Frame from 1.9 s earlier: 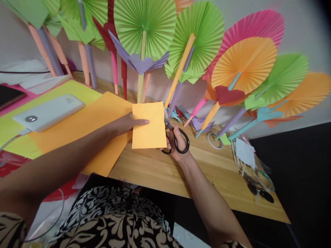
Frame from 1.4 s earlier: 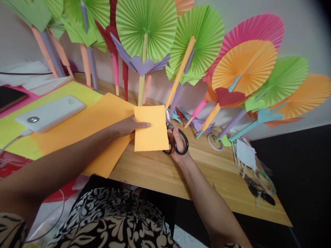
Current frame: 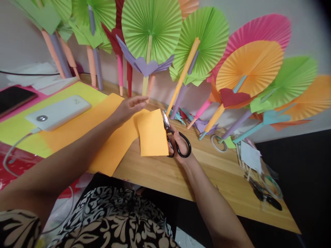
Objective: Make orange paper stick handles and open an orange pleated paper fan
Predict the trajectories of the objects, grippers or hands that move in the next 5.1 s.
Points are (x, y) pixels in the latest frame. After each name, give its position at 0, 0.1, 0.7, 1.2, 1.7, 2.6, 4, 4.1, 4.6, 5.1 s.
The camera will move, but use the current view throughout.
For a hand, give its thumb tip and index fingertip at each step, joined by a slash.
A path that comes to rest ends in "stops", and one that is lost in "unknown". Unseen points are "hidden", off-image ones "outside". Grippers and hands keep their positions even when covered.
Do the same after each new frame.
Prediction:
black-handled scissors: (174, 138) (170, 139) (167, 141) (167, 141) (167, 142) (166, 142) (165, 141) (165, 141) (191, 146) (214, 164)
small orange paper rectangle: (154, 134) (151, 136) (146, 138) (148, 141) (148, 142) (147, 144) (144, 147) (142, 144) (146, 143) (153, 147)
small orange paper rectangle: hidden hidden hidden hidden hidden hidden hidden (142, 163) (135, 148) (136, 147)
left hand: (147, 104)/(148, 100) (152, 112)/(152, 108) (152, 116)/(146, 121) (153, 118)/(145, 122) (153, 120)/(145, 123) (152, 120)/(148, 122) (154, 125)/(150, 126) (153, 125)/(150, 126) (151, 122)/(144, 123) (162, 126)/(150, 124)
right hand: (176, 129)/(161, 121) (172, 131)/(159, 122) (168, 135)/(157, 123) (168, 133)/(155, 123) (166, 135)/(155, 123) (167, 135)/(153, 124) (166, 135)/(154, 123) (168, 134)/(156, 122) (183, 149)/(189, 126) (209, 162)/(211, 146)

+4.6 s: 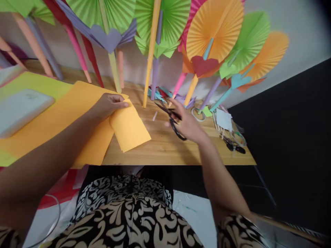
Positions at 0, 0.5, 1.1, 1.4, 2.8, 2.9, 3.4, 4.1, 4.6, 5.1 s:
black-handled scissors: (172, 118) (195, 131) (214, 143) stops
small orange paper rectangle: (131, 127) (137, 128) (162, 117) (187, 116) (184, 118) (186, 117) (191, 115) (175, 105) (202, 80) (176, 84)
small orange paper rectangle: (122, 135) (121, 133) (88, 114) (108, 114) hidden hidden hidden hidden hidden hidden
rolled orange paper stick: (151, 52) (151, 52) (151, 52) (151, 52) (145, 72) (144, 77) (147, 85) (143, 95) (147, 74) (145, 83)
left hand: (131, 105)/(123, 107) (141, 105)/(129, 106) (88, 84)/(78, 94) unknown
right hand: (166, 124)/(169, 102) (190, 130)/(191, 117) (169, 124)/(169, 126) (188, 126)/(187, 125) (187, 127)/(187, 127) (189, 127)/(188, 127) (202, 120)/(197, 124) (192, 108)/(190, 112) (197, 91)/(195, 91) (168, 92)/(169, 91)

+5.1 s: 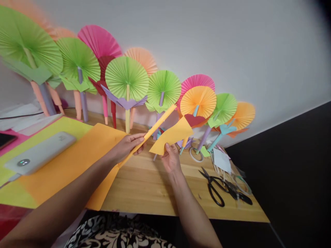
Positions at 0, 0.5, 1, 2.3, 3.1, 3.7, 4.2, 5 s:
left hand: (145, 138)/(151, 136) (147, 142)/(151, 135) (147, 148)/(153, 135) (148, 145)/(154, 136) (148, 143)/(152, 136) (147, 141)/(149, 133) (146, 141)/(149, 134) (147, 143)/(151, 137)

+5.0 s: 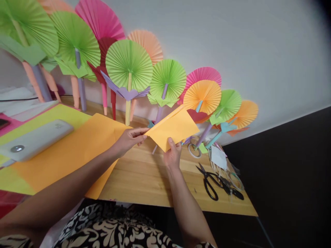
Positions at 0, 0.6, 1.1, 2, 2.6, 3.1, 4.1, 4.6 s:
small orange paper rectangle: (173, 129) (174, 134) (157, 153) (175, 126) (174, 127) (171, 127) (171, 126) (173, 127)
rolled orange paper stick: (152, 130) (152, 128) (152, 129) (151, 128) (151, 128) (147, 132) (145, 135) (149, 131)
right hand: (169, 137)/(171, 134) (162, 142)/(165, 141) (148, 151)/(153, 151) (167, 138)/(171, 133) (167, 137)/(170, 134) stops

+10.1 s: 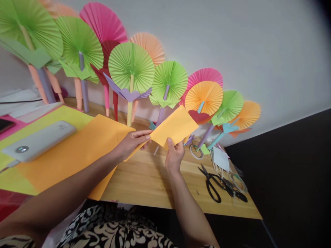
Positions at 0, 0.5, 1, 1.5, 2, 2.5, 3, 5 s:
small orange paper rectangle: (174, 127) (174, 128) (170, 127) (170, 129) (170, 128) (167, 126) (167, 125) (143, 158)
rolled orange paper stick: (148, 140) (149, 141) (148, 140) (148, 139) (148, 138) (148, 138) (148, 138) (167, 162)
left hand: (152, 136)/(155, 132) (151, 137)/(155, 132) (150, 136)/(154, 131) (151, 136)/(154, 131) (150, 135)/(154, 131) (149, 134)/(153, 130) (151, 136)/(154, 132) (129, 138)/(129, 135)
right hand: (169, 138)/(171, 134) (170, 137)/(173, 133) (188, 122)/(203, 106) (182, 112)/(188, 95) (181, 110)/(187, 91) (176, 107)/(185, 88) (168, 108)/(180, 85) (162, 162)/(159, 154)

